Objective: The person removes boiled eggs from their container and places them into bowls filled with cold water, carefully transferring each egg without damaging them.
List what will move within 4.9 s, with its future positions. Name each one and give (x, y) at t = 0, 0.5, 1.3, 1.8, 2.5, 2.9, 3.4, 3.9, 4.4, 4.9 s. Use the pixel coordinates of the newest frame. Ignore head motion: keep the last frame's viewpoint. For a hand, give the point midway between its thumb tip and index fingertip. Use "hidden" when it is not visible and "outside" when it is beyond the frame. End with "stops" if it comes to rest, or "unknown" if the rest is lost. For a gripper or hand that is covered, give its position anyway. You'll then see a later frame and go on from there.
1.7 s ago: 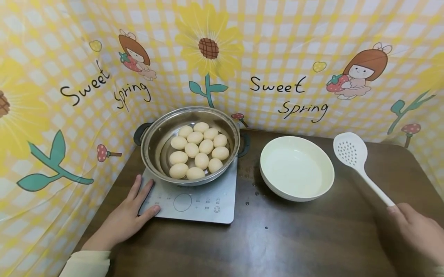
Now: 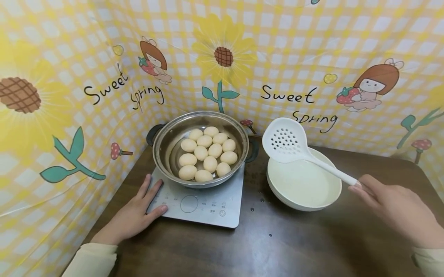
white slotted spoon: (309, 156) (281, 151) (236, 155) (232, 158) (231, 163) (231, 164) (232, 162) (240, 157) (253, 158) (267, 159)
pale boiled egg: (203, 176) (203, 176) (203, 176) (203, 176) (205, 175) (201, 173) (202, 161) (210, 156) (227, 155) (244, 146)
right hand: (347, 192) (320, 179) (279, 170) (272, 171) (270, 175) (268, 173) (267, 171) (278, 169) (292, 171) (306, 173)

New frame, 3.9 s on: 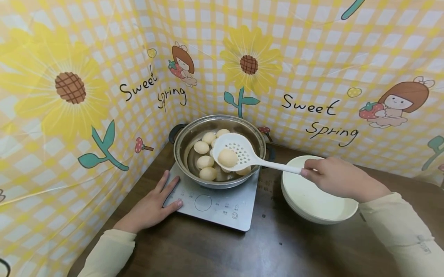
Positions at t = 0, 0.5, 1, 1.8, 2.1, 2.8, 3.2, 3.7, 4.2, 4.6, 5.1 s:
white slotted spoon: (258, 161) (271, 163) (284, 165) (308, 171) (316, 176) (327, 191) (328, 193) (334, 179) (340, 175) (331, 165) (287, 164)
pale boiled egg: (228, 158) (245, 158) (262, 151) (291, 160) (296, 161) (312, 177) (302, 186) (299, 198) stops
right hand: (296, 176) (309, 179) (324, 183) (349, 192) (357, 199) (365, 212) (366, 213) (374, 206) (379, 202) (371, 195) (326, 188)

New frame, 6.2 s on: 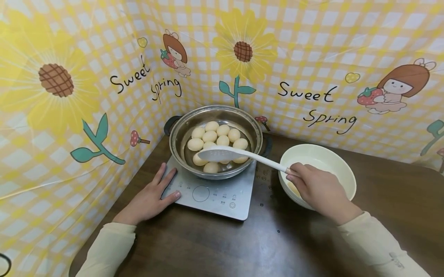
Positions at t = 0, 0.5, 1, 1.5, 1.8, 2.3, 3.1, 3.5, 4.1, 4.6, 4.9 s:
white slotted spoon: (246, 154) (243, 157) (240, 160) (239, 159) (238, 159) (237, 160) (246, 158) (257, 157) (281, 156) (303, 163) (316, 167)
pale boiled egg: (212, 167) (210, 168) (215, 166) (214, 166) (212, 165) (208, 165) (217, 160) (229, 155) (259, 146) (295, 153) (310, 158)
right hand: (280, 176) (278, 177) (278, 178) (277, 175) (275, 172) (273, 168) (284, 169) (296, 172) (323, 176) (345, 186) (359, 193)

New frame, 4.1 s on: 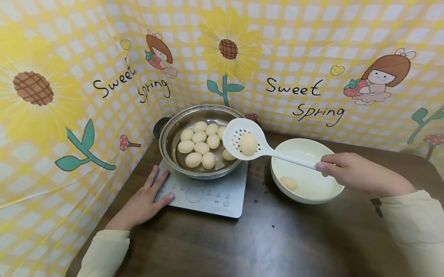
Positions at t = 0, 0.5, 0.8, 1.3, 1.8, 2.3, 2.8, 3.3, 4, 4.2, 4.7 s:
white slotted spoon: (271, 152) (293, 158) (305, 161) (316, 168) (317, 168) (322, 159) (319, 155) (292, 147) (247, 145) (247, 148) (237, 139)
pale boiled egg: (248, 144) (283, 149) (298, 153) (307, 161) (288, 168) (281, 177) stops
right hand: (312, 170) (334, 179) (348, 185) (352, 191) (351, 191) (356, 186) (353, 182) (330, 174) (284, 168) (282, 170) (272, 166)

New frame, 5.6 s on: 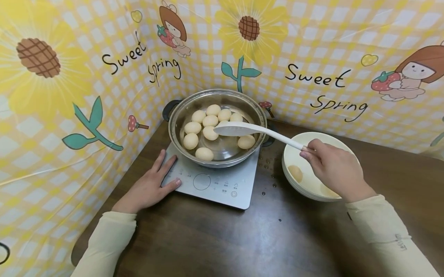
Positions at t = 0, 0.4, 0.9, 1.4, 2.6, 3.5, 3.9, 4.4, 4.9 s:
white slotted spoon: (261, 129) (263, 129) (263, 136) (253, 143) (243, 143) (250, 144) (270, 148) (296, 160) (329, 165)
pale boiled egg: (246, 142) (246, 142) (240, 149) (220, 157) (220, 144) (234, 140) (260, 141) (287, 150) (322, 156)
right hand: (296, 154) (300, 152) (300, 159) (291, 164) (282, 162) (290, 168) (311, 176) (339, 189) (369, 203)

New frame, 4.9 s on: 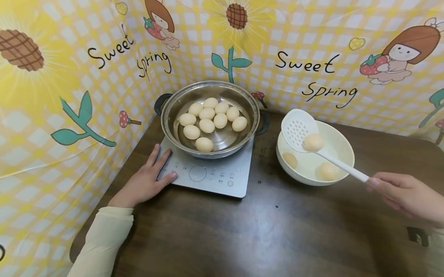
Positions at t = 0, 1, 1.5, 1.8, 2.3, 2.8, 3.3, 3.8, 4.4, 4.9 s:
white slotted spoon: (321, 152) (335, 150) (331, 145) (328, 143) (333, 138) (322, 132) (281, 120) (264, 118) (262, 119) (259, 125)
pale boiled egg: (313, 142) (316, 143) (305, 138) (290, 147) (286, 152) stops
right hand: (360, 186) (367, 186) (359, 179) (357, 178) (359, 175) (349, 170) (314, 153) (303, 143) (301, 141) (298, 145)

